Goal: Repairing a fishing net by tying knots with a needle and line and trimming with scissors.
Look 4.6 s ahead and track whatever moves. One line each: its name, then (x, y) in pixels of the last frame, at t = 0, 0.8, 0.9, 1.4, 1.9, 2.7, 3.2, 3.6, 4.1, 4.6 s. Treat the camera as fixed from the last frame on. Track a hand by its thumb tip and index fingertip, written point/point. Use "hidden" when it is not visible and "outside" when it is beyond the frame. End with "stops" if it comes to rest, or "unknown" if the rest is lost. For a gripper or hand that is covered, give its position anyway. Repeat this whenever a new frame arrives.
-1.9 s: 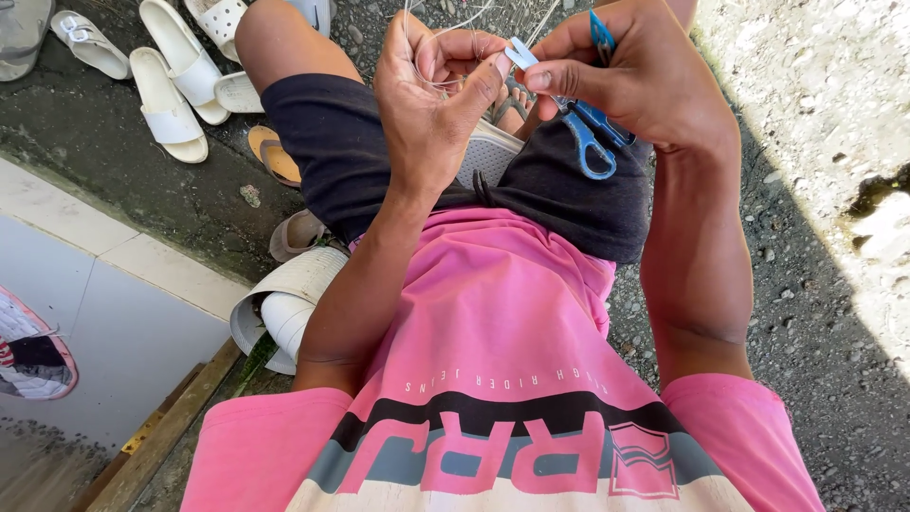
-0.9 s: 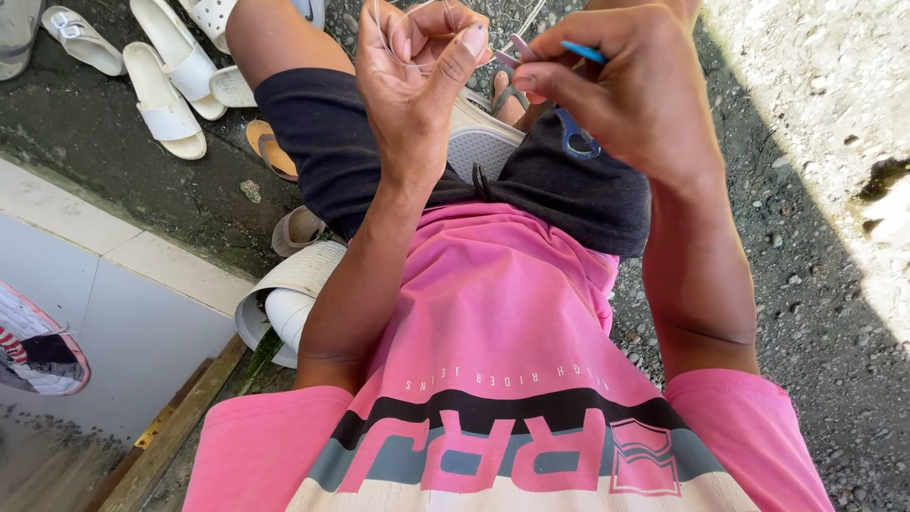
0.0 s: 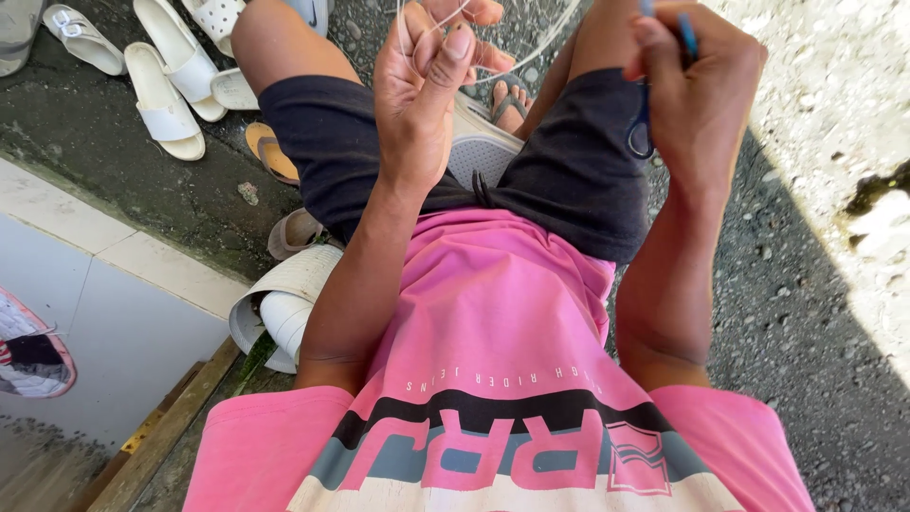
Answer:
blue-handled scissors: (643, 102) (769, 100) (803, 100) hidden (690, 49) (713, 72) hidden (725, 199) (698, 93) (689, 43)
blue netting needle: (687, 40) (731, 52) (798, 38) (806, 78) (683, 57) (590, 144) (683, 197) (629, 195) (711, 45) (801, 39)
white fishing net: (498, 37) outside outside outside outside (559, 1) (570, 12) (589, 12) outside outside
left hand: (460, 37)/(429, 70) (606, 175)/(525, 100) (626, 151)/(536, 105) (596, 126)/(513, 112) (539, 78)/(527, 33) (442, 74)/(454, 87) (476, 155)/(478, 147) (496, 142)/(496, 138) (431, 17)/(451, 40) (503, 33)/outside
right hand: (638, 25)/(625, 51) (728, 90)/(667, 36) (778, 74)/(730, 7) (803, 88)/(773, 51) (654, 58)/(680, 60) (566, 126)/(558, 124) (585, 154)/(585, 141) (557, 160)/(569, 129) (670, 30)/(658, 50) (778, 46)/(762, 17)

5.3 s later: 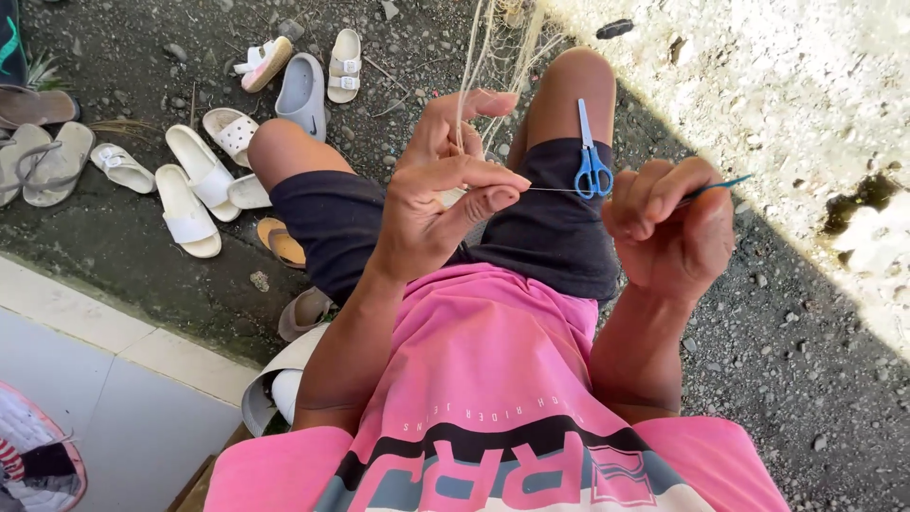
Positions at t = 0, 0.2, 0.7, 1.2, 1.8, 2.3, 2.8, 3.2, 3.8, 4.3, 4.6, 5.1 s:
blue netting needle: (707, 189) (684, 228) (569, 215) (558, 147) (557, 150) (551, 161) (536, 156) (522, 151) (501, 258) (489, 183) (509, 163) (516, 259)
white fishing net: (500, 64) (490, 66) (476, 75) (493, 92) (495, 95) (501, 98) (489, 101) (491, 104) (479, 99) (479, 98) (472, 102) (465, 107)
left hand: (513, 186)/(531, 185) (515, 185)/(527, 185) (504, 198)/(510, 197) (472, 153)/(476, 120) (489, 171)/(496, 146) (487, 156)/(493, 150) (469, 154)/(475, 154) (479, 166)/(486, 158) (466, 149)/(473, 150) (470, 148)/(478, 148) (467, 149)/(474, 150) (460, 151)/(469, 156)
right hand: (714, 197)/(656, 213) (689, 234)/(641, 228) (518, 206)/(523, 196) (509, 140)/(512, 141) (515, 151)/(512, 150) (510, 153)/(510, 148) (546, 170)/(527, 104) (520, 149)/(529, 135) (492, 271)/(488, 250) (479, 174)/(495, 137) (504, 231)/(506, 218) (489, 212)/(483, 196)

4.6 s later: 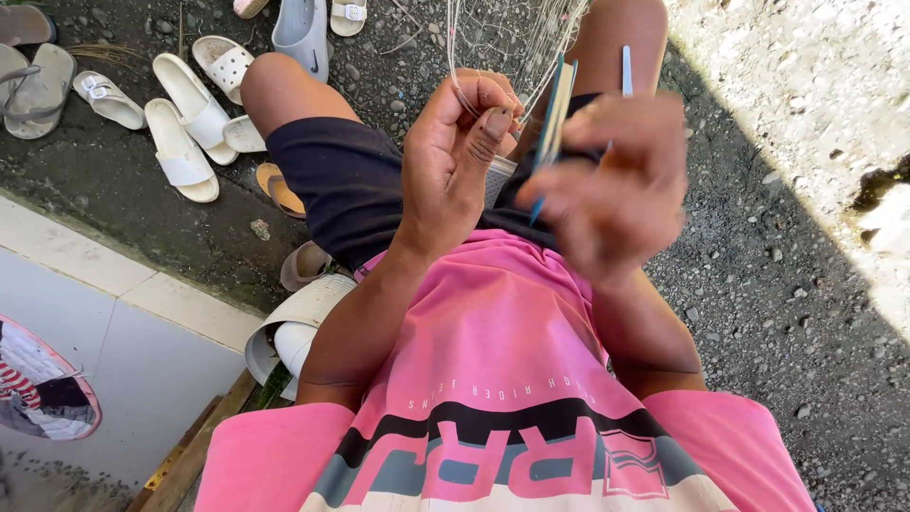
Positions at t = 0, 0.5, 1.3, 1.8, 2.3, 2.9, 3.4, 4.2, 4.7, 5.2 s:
blue netting needle: (552, 135) (544, 244) (657, 116) (606, 199) (531, 87) (524, 80) (516, 179) (536, 81) (529, 99) (478, 331)
white fishing net: (512, 54) (503, 60) (512, 61) (516, 36) (494, 36) (504, 25) (501, 33) (468, 19) (477, 33) (496, 36)
left hand: (501, 114)/(508, 114) (493, 117)/(501, 122) (495, 121)/(501, 121) (529, 138)/(497, 113) (470, 83)/(475, 119) (478, 82)/(495, 111) (500, 71)/(482, 114) (396, 62)/(406, 52) (455, 91)/(457, 82) (455, 105)/(444, 103)
right hand: (538, 217)/(541, 201) (517, 188)/(512, 169) (594, 100)/(559, 104) (607, 249)/(524, 163) (518, 71)/(525, 68) (478, 164)/(456, 157) (502, 160)/(510, 144) (537, 80)/(532, 33) (538, 77)/(538, 92) (443, 363)/(405, 372)

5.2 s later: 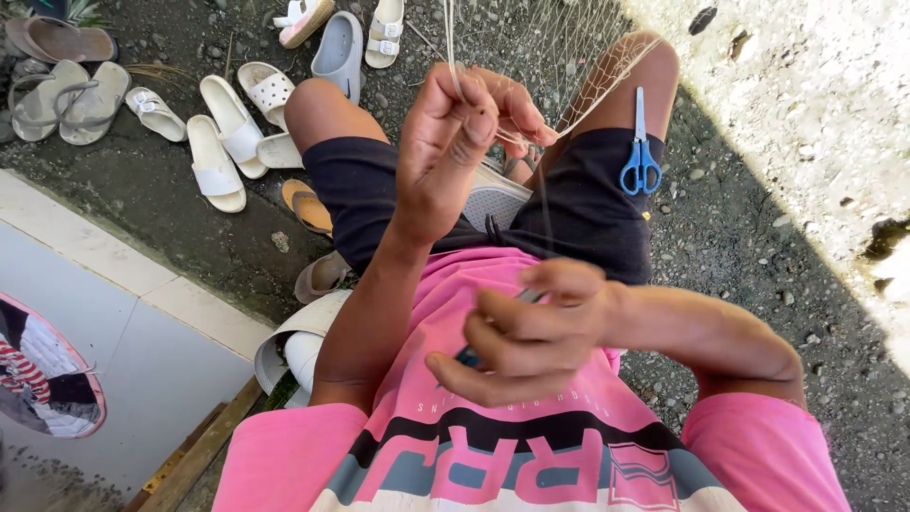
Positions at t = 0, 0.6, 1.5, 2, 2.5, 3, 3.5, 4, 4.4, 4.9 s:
blue netting needle: (500, 324) (728, 171) (614, 144) (614, 141) (642, 127) (588, 239) (579, 129) (529, 172) (622, 130) (619, 137)
white fishing net: (535, 63) (538, 72) (542, 75) (544, 84) (534, 89) (545, 84) (539, 85) (544, 73) (533, 79) (534, 85)
left hand: (495, 118)/(484, 117) (522, 128)/(494, 146) (533, 141)/(497, 138) (538, 149)/(499, 137) (528, 142)/(488, 136) (528, 147)/(490, 137) (519, 141)/(491, 136) (529, 143)/(497, 136) (526, 149)/(495, 141) (521, 143)/(489, 141)
right hand: (468, 351)/(431, 358) (828, 189)/(825, 165) (614, 166)/(594, 145) (574, 109)/(603, 122) (586, 78)/(597, 92) (556, 224)/(551, 194) (581, 130)/(585, 115) (505, 213)/(491, 217) (585, 136)/(596, 109) (594, 85)/(610, 81)

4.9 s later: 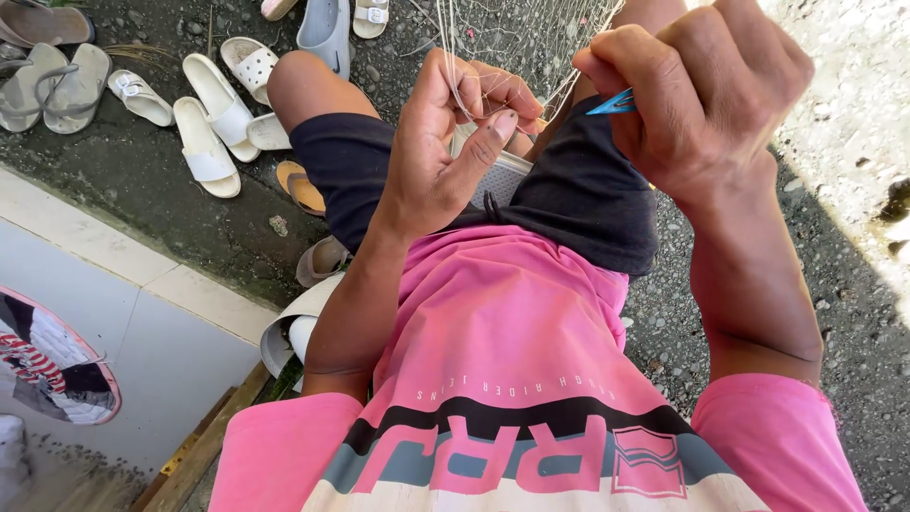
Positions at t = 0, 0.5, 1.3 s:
blue netting needle: (617, 104) (597, 47) (492, 250)
white fishing net: (520, 48) (511, 47) (516, 30)
left hand: (508, 115)/(474, 115) (504, 113)/(467, 116) (516, 139)/(453, 109)
right hand: (588, 46)/(607, 40) (607, 69)/(592, 6) (462, 308)/(450, 299)

